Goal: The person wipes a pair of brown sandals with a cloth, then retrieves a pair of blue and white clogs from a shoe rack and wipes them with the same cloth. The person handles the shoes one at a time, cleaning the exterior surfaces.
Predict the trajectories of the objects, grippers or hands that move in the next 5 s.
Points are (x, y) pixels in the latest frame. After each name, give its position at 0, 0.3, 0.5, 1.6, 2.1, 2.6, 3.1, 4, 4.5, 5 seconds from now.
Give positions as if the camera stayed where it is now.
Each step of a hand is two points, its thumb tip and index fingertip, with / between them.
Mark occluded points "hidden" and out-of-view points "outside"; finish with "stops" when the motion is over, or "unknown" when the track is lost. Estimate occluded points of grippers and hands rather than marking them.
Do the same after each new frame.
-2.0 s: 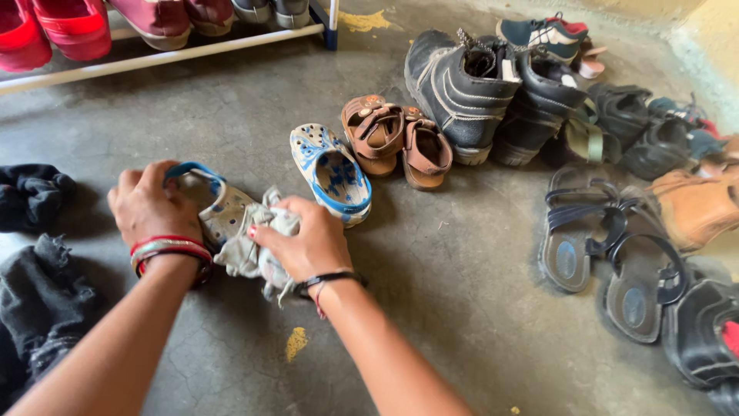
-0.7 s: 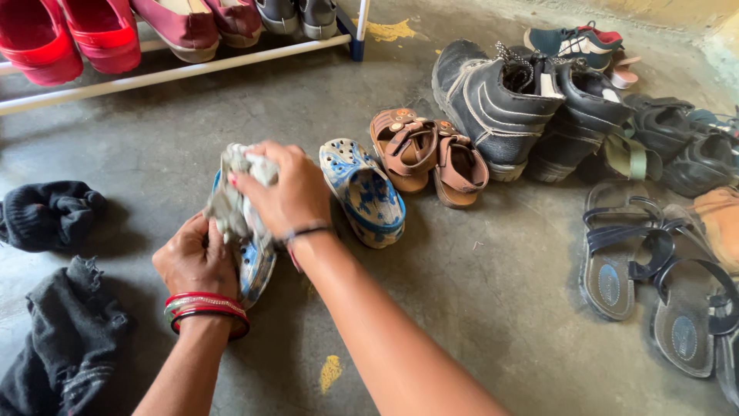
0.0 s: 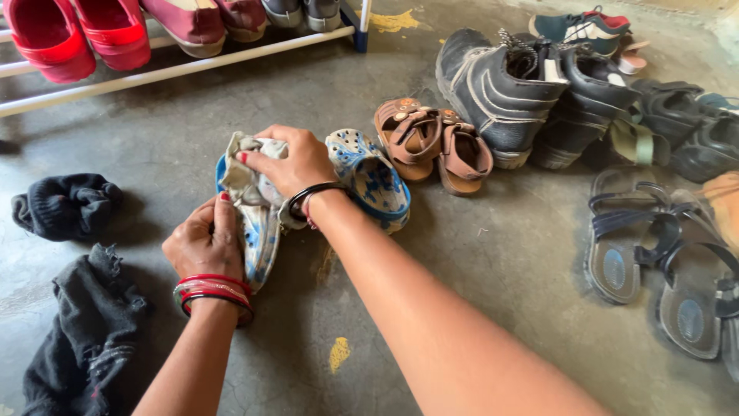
blue and white clog: (252, 225) (253, 203) (247, 216) (284, 221) (287, 224) (273, 219) (252, 204) (248, 225) (251, 208) (251, 204)
pale gray cloth: (254, 171) (271, 251) (272, 310) (360, 211) (353, 218) (308, 166) (255, 248) (252, 190) (266, 266) (258, 245)
left hand: (222, 195)/(221, 200) (225, 196)/(227, 209) (218, 193)/(217, 202) (269, 209)/(269, 204) (264, 235)/(258, 209) (245, 218)/(245, 184) (233, 226)/(228, 185) (226, 220)/(221, 191) (236, 220)/(230, 182) (242, 214)/(232, 181)
right hand: (240, 157)/(254, 142) (267, 250)/(278, 227) (270, 296)/(277, 270) (358, 182)/(374, 171) (346, 196)/(362, 167) (298, 145)/(305, 121) (259, 239)/(259, 217) (257, 165)/(268, 148) (258, 257)/(270, 240) (267, 227)/(280, 213)

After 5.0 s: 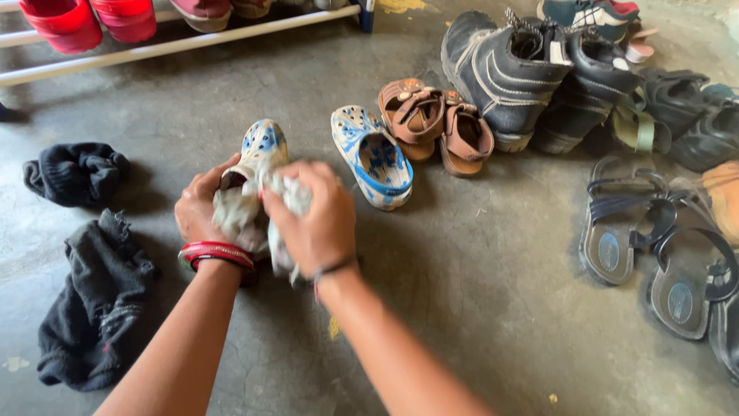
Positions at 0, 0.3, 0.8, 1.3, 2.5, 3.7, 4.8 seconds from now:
blue and white clog: (253, 176) (258, 180) (257, 181) (265, 205) (272, 202) (266, 197) (260, 189)
pale gray cloth: (259, 213) (275, 244) (276, 244) (331, 205) (280, 160) (307, 159) (288, 193)
left hand: (243, 185)/(233, 152) (237, 192)/(236, 154) (240, 193)/(238, 154) (261, 192)/(255, 154) (246, 196)/(244, 187) (241, 201)/(236, 193) (242, 198)/(238, 188)
right hand: (268, 195)/(281, 182) (277, 235)/(290, 222) (276, 228)/(288, 220) (337, 180)/(351, 172) (293, 144)/(290, 129) (296, 160)/(304, 129) (283, 176)/(292, 157)

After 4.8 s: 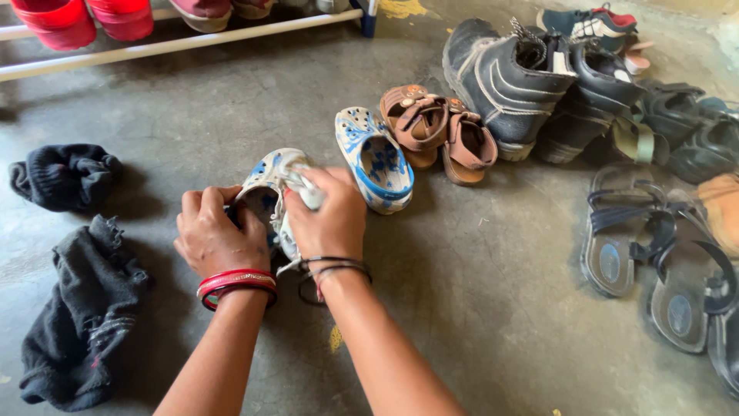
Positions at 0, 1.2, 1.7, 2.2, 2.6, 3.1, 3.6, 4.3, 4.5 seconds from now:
blue and white clog: (263, 196) (261, 208) (262, 203) (265, 204) (265, 190) (241, 200) (229, 193) (227, 193) (241, 205)
pale gray cloth: (293, 202) (279, 170) (285, 160) (285, 144) (293, 217) (335, 238) (267, 199) (258, 201) (265, 163)
left hand: (245, 206)/(241, 196) (240, 201)/(234, 195) (240, 205)/(236, 196) (242, 204)/(239, 196) (242, 207)/(237, 198) (219, 185)/(241, 164) (190, 182)/(199, 148) (199, 182)/(205, 152) (197, 180)/(207, 151)
right hand: (289, 185)/(299, 166) (256, 176)/(281, 149) (285, 168)/(289, 152) (279, 150)/(283, 128) (290, 194)/(306, 191) (331, 191)/(329, 196) (270, 216)/(255, 188) (259, 216)/(249, 187) (259, 162)/(263, 147)

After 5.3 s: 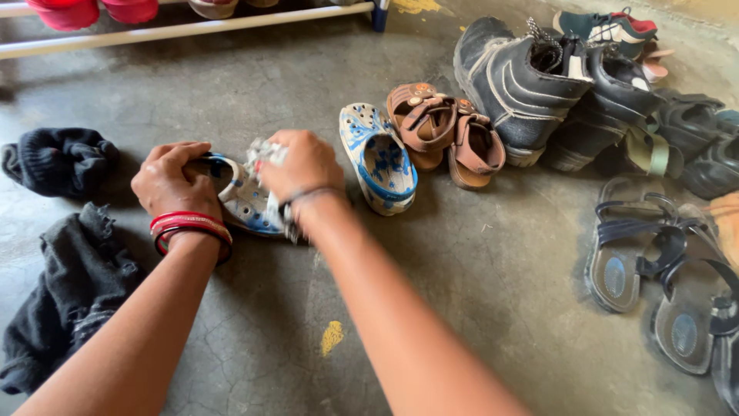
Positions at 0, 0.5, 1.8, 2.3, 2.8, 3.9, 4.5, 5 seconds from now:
blue and white clog: (239, 194) (237, 195) (250, 202) (237, 196) (237, 182) (234, 194) (242, 202) (256, 210)
pale gray cloth: (268, 165) (267, 170) (269, 136) (276, 184) (268, 244) (266, 155) (276, 277) (347, 241)
left hand: (188, 170)/(202, 146) (194, 178)/(205, 149) (222, 161)/(230, 131) (214, 157)/(217, 133) (211, 162)/(211, 135) (211, 159)/(214, 133) (214, 137)/(208, 124) (264, 212)/(248, 178)
right hand: (258, 162)/(263, 145) (266, 172)/(270, 156) (263, 117)/(286, 99) (269, 150)/(287, 136) (258, 232)/(273, 210) (258, 134)/(278, 116) (265, 274)/(272, 245) (342, 218)/(365, 197)

